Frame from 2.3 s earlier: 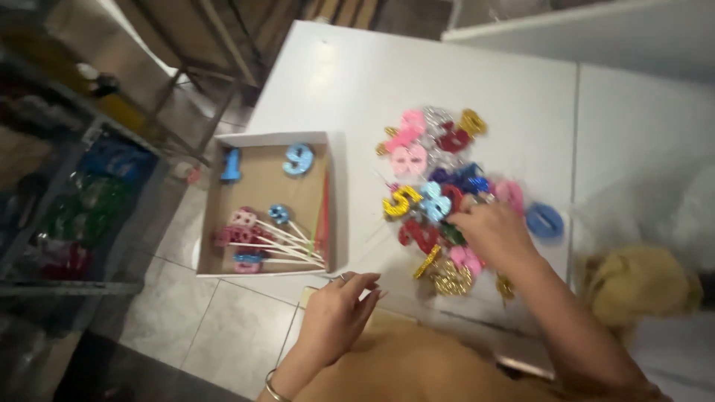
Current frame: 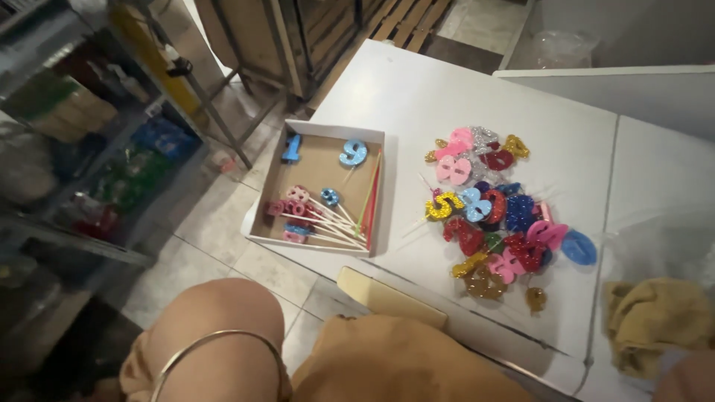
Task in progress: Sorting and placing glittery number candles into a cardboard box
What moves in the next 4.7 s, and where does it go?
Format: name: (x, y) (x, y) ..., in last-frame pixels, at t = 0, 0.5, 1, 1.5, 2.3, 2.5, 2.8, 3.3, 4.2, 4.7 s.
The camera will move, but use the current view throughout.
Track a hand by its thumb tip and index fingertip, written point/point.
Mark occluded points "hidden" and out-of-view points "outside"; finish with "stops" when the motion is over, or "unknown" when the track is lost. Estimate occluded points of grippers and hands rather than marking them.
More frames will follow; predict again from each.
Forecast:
gold glitter number 5 candle: (444, 204) (444, 204) (444, 204) (444, 204) (400, 165) (352, 146) (322, 145) (336, 151) stops

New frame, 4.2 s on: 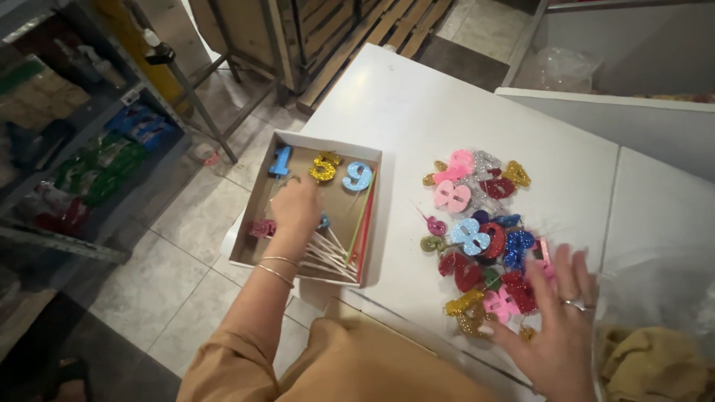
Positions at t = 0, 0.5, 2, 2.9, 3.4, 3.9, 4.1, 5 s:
gold glitter number 4 candle: (515, 174) (515, 174) (492, 158) (331, 165) (338, 169) stops
light blue glitter number 8 candle: (469, 236) (469, 236) (469, 236) (469, 236) (469, 236) (469, 236) (469, 236) (419, 230)
left hand: (320, 193)/(306, 185) (328, 204)/(318, 200) (432, 227)/(426, 202) (311, 200)/(308, 206) (324, 200)/(309, 205) (393, 231)/(394, 218) (408, 251)/(412, 240) (396, 253)/(399, 251)
right hand: (487, 325)/(532, 254) (541, 264)/(547, 249) (487, 160)/(512, 146) (485, 273)/(487, 251) (562, 297)/(556, 291) (517, 243)/(524, 235) (466, 225)/(480, 214) (429, 238)/(430, 239)

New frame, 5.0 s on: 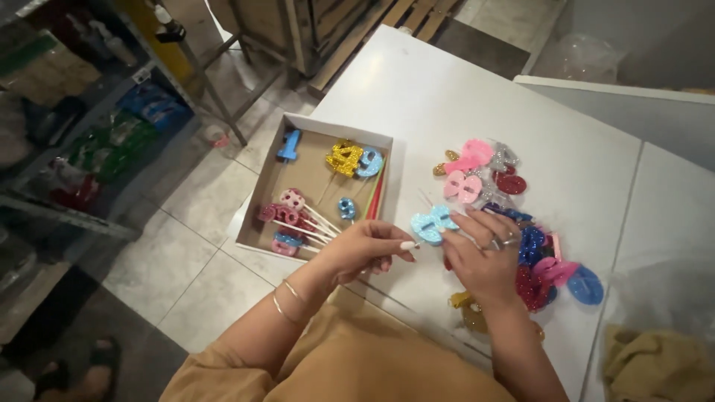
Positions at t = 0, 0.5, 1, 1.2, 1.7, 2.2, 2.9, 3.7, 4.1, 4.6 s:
light blue glitter number 8 candle: (433, 224) (362, 162) (371, 160) stops
red glitter number 0 candle: (505, 231) (505, 231) (505, 231) (505, 231) (495, 215) (378, 182) (327, 167) (314, 166) (323, 176) (317, 152)
left hand: (408, 247)/(411, 244) (360, 195)/(360, 189) (382, 195)/(382, 188) (425, 226)/(430, 221) (453, 239)/(452, 225) (366, 196)/(360, 193) (316, 178)/(314, 173) (307, 176)/(299, 171) (312, 182)/(306, 176) (311, 160)/(303, 157)
right hand: (443, 233)/(445, 234) (450, 241)/(449, 235) (513, 282)/(515, 269) (518, 241)/(548, 231) (510, 219)/(526, 212) (471, 233)/(473, 218) (592, 280)/(599, 275) (431, 203)/(438, 189) (442, 204)/(439, 188) (490, 224)/(485, 194)

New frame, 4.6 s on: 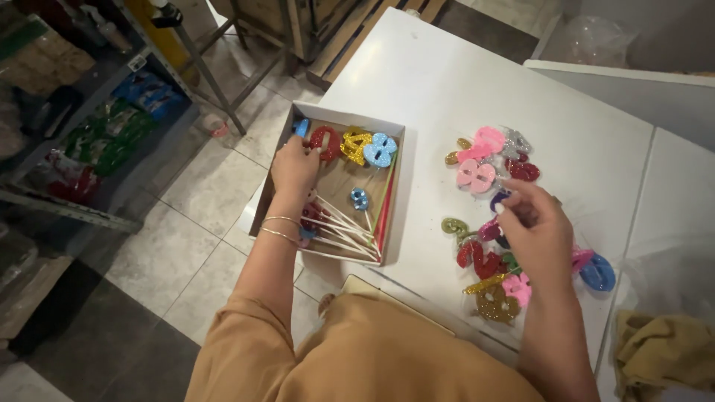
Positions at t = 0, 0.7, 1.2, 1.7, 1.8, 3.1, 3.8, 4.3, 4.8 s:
small metallic blue number 1 candle: hidden hidden hidden hidden hidden (565, 195) (473, 210) (378, 204) (292, 168)
left hand: (318, 151)/(309, 148) (303, 150)/(299, 150) (373, 193)/(372, 181) (452, 290)/(465, 278) (453, 292)/(463, 279) (453, 283)/(463, 271) (464, 230)/(476, 236) (395, 227)/(397, 233) (313, 192)/(309, 190)
right hand: (506, 215)/(501, 186) (546, 243)/(554, 216) (598, 246)/(604, 242) (530, 233)/(530, 229) (519, 239)/(519, 233) (565, 177)/(564, 169) (483, 236)/(486, 239) (442, 271)/(444, 263) (424, 266)/(420, 254)

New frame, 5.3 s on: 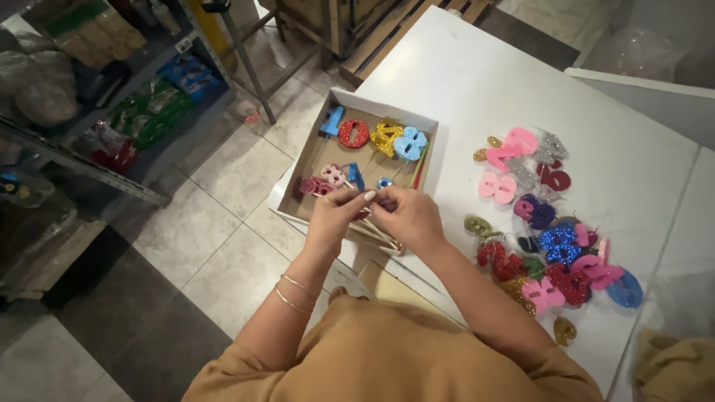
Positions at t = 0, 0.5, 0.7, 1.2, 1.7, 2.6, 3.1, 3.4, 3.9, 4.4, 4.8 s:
small metallic blue number 1 candle: (354, 176) (353, 145) (359, 148) (372, 165) (374, 169) (455, 208) (426, 202) (386, 180) (384, 188) (384, 182) (385, 181)
small metallic pink number 9 candle: (524, 208) (524, 208) (524, 208) (524, 208) (524, 208) (470, 207) (436, 197) (397, 177) (398, 188) stops
dark blue glitter number 8 candle: (560, 243) (560, 243) (560, 243) (560, 243) (560, 243) (560, 243) (558, 236) (546, 238) (547, 231) (534, 192) (453, 173)
left hand: (376, 193)/(371, 195) (348, 173)/(346, 168) (358, 171)/(350, 168) (365, 182)/(355, 181) (364, 189)/(357, 182) (456, 235)/(452, 231) (422, 224)/(418, 216) (379, 198)/(376, 196) (382, 205)/(368, 209) (388, 199)/(373, 196) (422, 198)/(423, 179)
right hand: (366, 206)/(374, 202) (423, 240)/(420, 227) (457, 281)/(454, 266) (541, 258)/(539, 250) (534, 237)/(538, 233) (461, 245)/(465, 241) (553, 242)/(567, 224) (554, 243)/(569, 233) (559, 239)/(565, 236) (539, 199)/(552, 185) (465, 177)/(472, 165)

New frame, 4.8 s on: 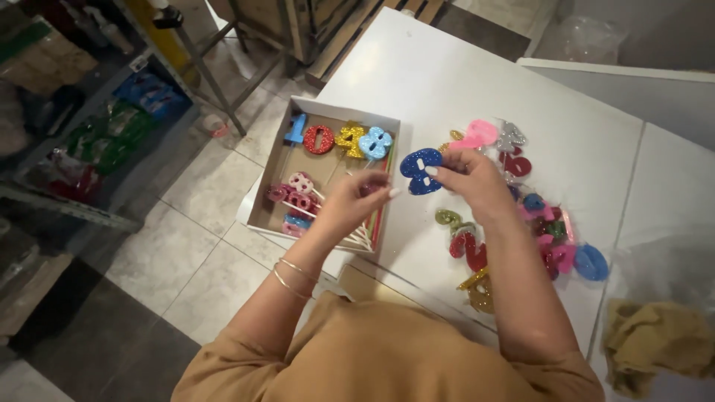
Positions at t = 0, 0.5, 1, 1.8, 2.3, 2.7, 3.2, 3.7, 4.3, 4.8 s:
dark blue glitter number 8 candle: (422, 171) (410, 179) (413, 183) (392, 166) (376, 139) (377, 144) (383, 146) stops
left hand: (393, 199)/(392, 180) (389, 195)/(388, 193) (391, 194)/(391, 188) (385, 181)/(379, 177) (374, 147)/(352, 132) (379, 157)/(365, 139) (427, 200)/(431, 183) (474, 204)/(475, 189) (458, 168)/(461, 147) (482, 174)/(485, 173)
right hand: (433, 174)/(439, 161) (415, 182)/(425, 173) (418, 187)/(426, 179) (429, 187)/(429, 155) (461, 249)/(456, 234) (492, 261)/(488, 245) (607, 268)/(614, 260) (601, 255)/(605, 247) (516, 171)/(517, 171) (501, 172)/(509, 170)

